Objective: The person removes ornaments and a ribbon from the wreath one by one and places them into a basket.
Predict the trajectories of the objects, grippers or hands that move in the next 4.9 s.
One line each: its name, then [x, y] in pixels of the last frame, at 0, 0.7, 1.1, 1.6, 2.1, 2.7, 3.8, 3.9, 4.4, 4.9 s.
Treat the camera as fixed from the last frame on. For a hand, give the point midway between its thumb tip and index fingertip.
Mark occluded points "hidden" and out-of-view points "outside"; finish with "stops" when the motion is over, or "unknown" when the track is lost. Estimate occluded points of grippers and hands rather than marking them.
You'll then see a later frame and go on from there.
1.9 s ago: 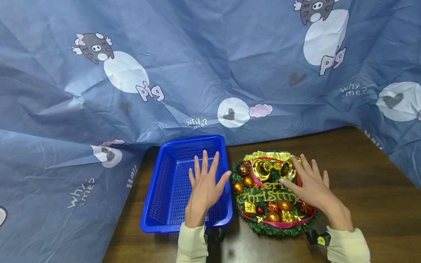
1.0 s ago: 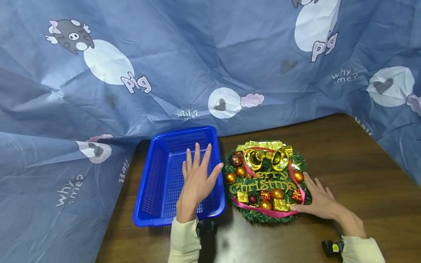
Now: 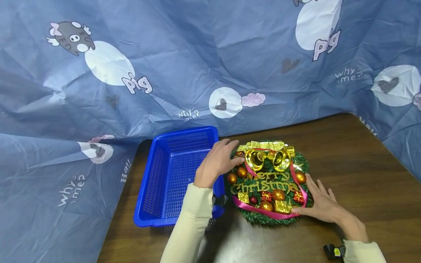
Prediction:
shiny copper ball ornament: [238, 158] [240, 155] [240, 158] [241, 159] [241, 159] [237, 154] [226, 142] [224, 141] [207, 137] [199, 142]
left hand: [238, 149] [238, 154] [239, 157] [238, 158] [235, 158] [234, 152] [225, 142] [223, 140] [206, 134] [198, 139]

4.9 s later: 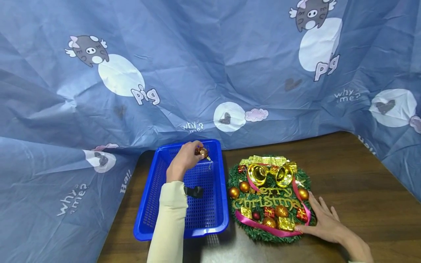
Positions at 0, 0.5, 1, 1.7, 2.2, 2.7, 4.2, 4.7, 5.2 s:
shiny copper ball ornament: [203, 153] [200, 159] [200, 165] [200, 170] [201, 172] stops
left hand: [202, 150] [200, 156] [200, 163] [199, 167] [200, 168] [201, 168] [200, 152] [210, 149] [222, 152]

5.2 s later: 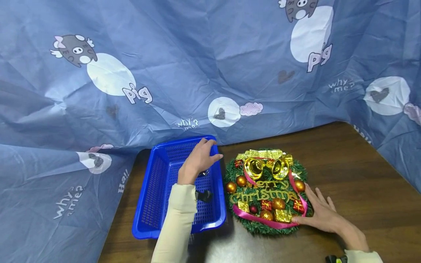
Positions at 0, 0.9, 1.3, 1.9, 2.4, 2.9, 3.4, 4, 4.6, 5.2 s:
matte gold ball ornament: [241, 181] [241, 181] [241, 181] [244, 181] [247, 181] [243, 176] [238, 170] [233, 164] [225, 158] [215, 155]
left hand: [217, 148] [236, 165] [242, 172] [241, 179] [240, 178] [240, 171] [238, 169] [234, 162] [227, 157] [216, 152]

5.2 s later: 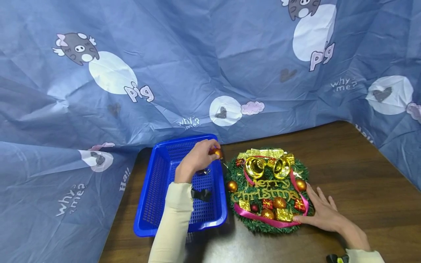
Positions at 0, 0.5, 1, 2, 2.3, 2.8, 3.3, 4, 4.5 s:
matte gold ball ornament: [216, 153] [206, 152] [198, 155] [196, 168] [196, 172] [193, 176] [192, 178] stops
left hand: [217, 151] [206, 150] [200, 153] [197, 167] [197, 170] [195, 174] [192, 176] [189, 173] [189, 158]

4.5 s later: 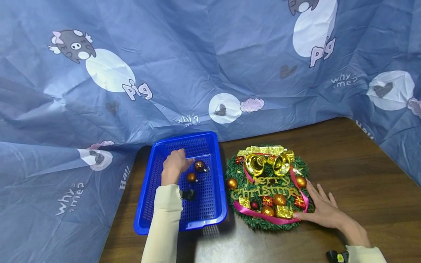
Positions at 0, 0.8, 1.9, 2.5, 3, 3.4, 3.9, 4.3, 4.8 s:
matte gold ball ornament: [232, 183] [232, 183] [234, 184] [234, 178] [234, 172] [234, 167] [230, 159] [221, 154] [208, 155]
left hand: [189, 156] [234, 161] [233, 178] [233, 179] [233, 174] [232, 166] [230, 159] [222, 152] [209, 152]

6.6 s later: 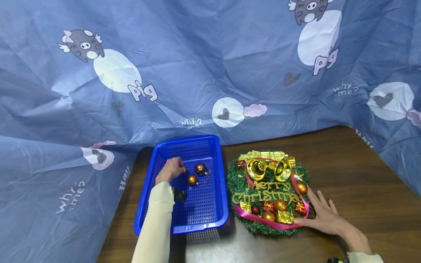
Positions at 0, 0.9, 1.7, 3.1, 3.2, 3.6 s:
left hand: [183, 167] [182, 170] [181, 155] [230, 159] [235, 164] [254, 192]

